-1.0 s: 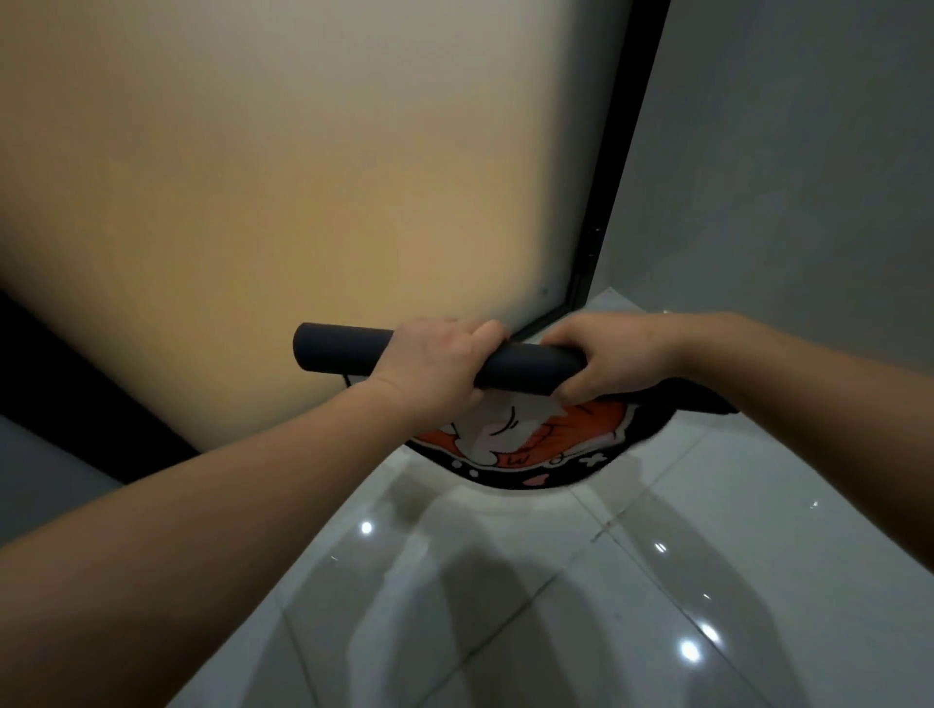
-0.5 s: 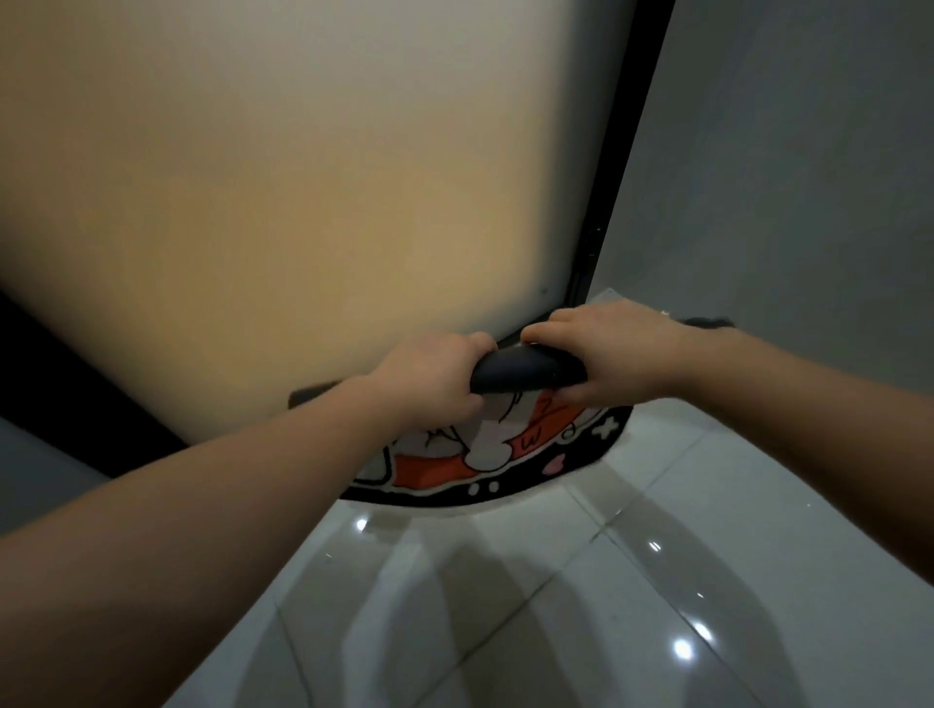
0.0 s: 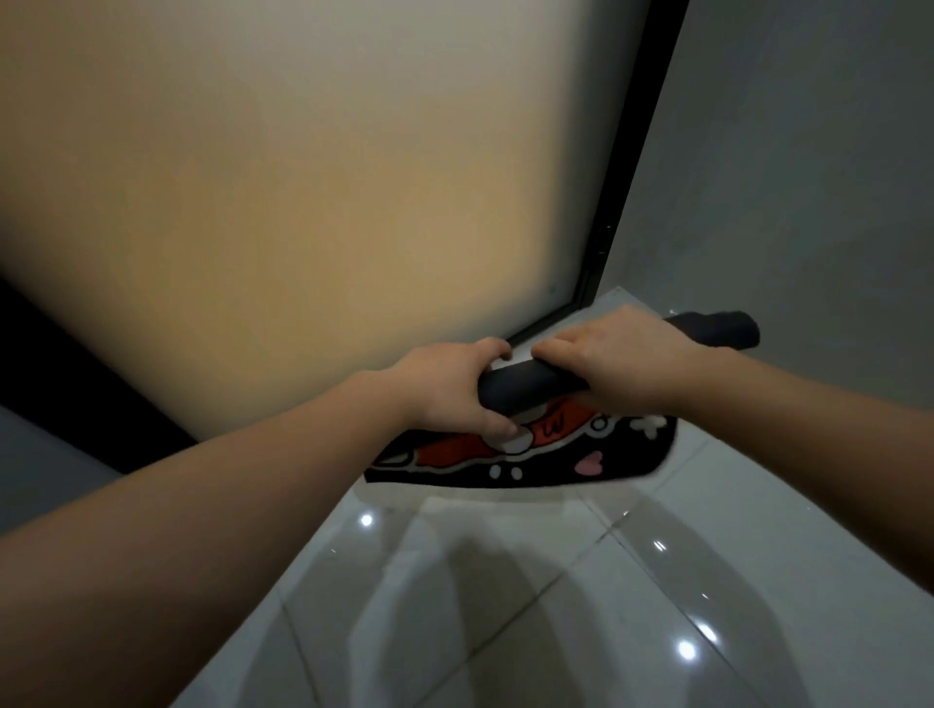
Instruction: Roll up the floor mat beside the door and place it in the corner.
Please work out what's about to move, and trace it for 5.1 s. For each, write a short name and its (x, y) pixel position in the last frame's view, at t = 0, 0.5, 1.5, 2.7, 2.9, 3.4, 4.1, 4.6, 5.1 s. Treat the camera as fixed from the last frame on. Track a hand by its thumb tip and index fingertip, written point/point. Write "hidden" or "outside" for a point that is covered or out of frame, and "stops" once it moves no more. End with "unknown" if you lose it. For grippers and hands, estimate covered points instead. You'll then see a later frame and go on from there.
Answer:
black rolled floor mat with cartoon print: (528, 388) (527, 377) (521, 380) (573, 426) (587, 404) (606, 409) (571, 422) (328, 534) outside
left hand: (518, 427)/(512, 359) (505, 391)/(504, 345) (512, 414)/(508, 367) (607, 471)/(565, 419) (617, 450)/(573, 393) (642, 446)/(589, 387) (589, 456)/(564, 385) (332, 578)/(338, 509) outside
right hand: (558, 386)/(542, 365) (556, 413)/(549, 381) (548, 387)/(542, 353) (530, 279)/(569, 317) (539, 223)/(547, 257) (558, 228)/(546, 260) (607, 377)/(614, 397) (406, 481)/(387, 478) (54, 677)/(18, 684)

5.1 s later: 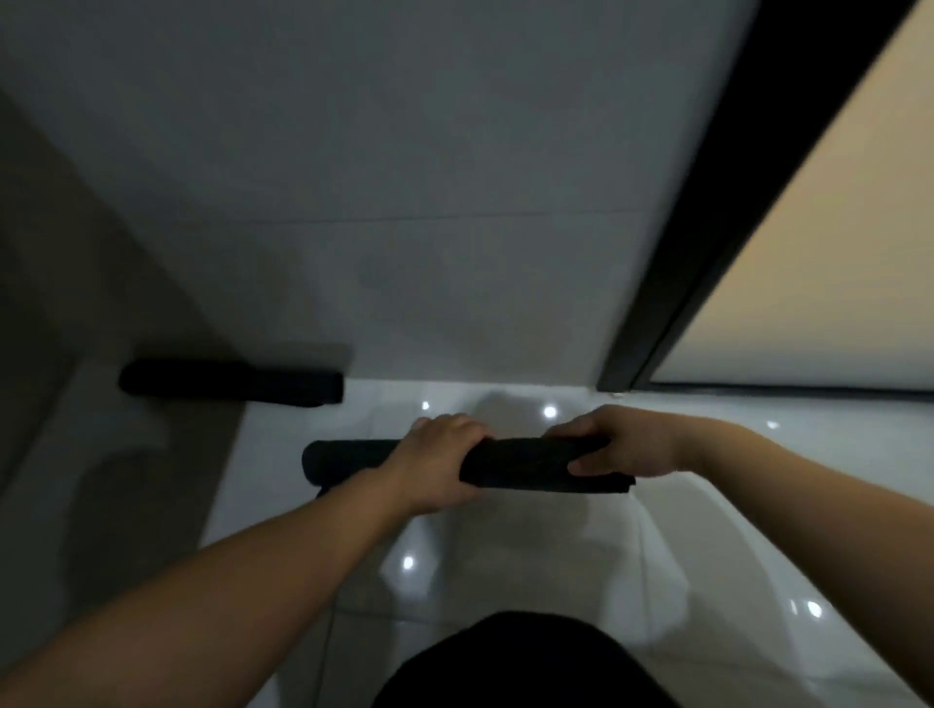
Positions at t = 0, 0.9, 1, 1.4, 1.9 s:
black rolled floor mat with cartoon print: (489, 463) (225, 426) (214, 426) (202, 418) (210, 416)
left hand: (489, 488)/(496, 450) (297, 419)/(317, 430) (283, 417)/(301, 428) (254, 412)/(257, 420) (266, 420)/(262, 428)
right hand: (572, 468)/(542, 453) (311, 440)/(297, 413) (299, 443)/(282, 408) (284, 431)/(265, 409) (342, 447)/(316, 429)

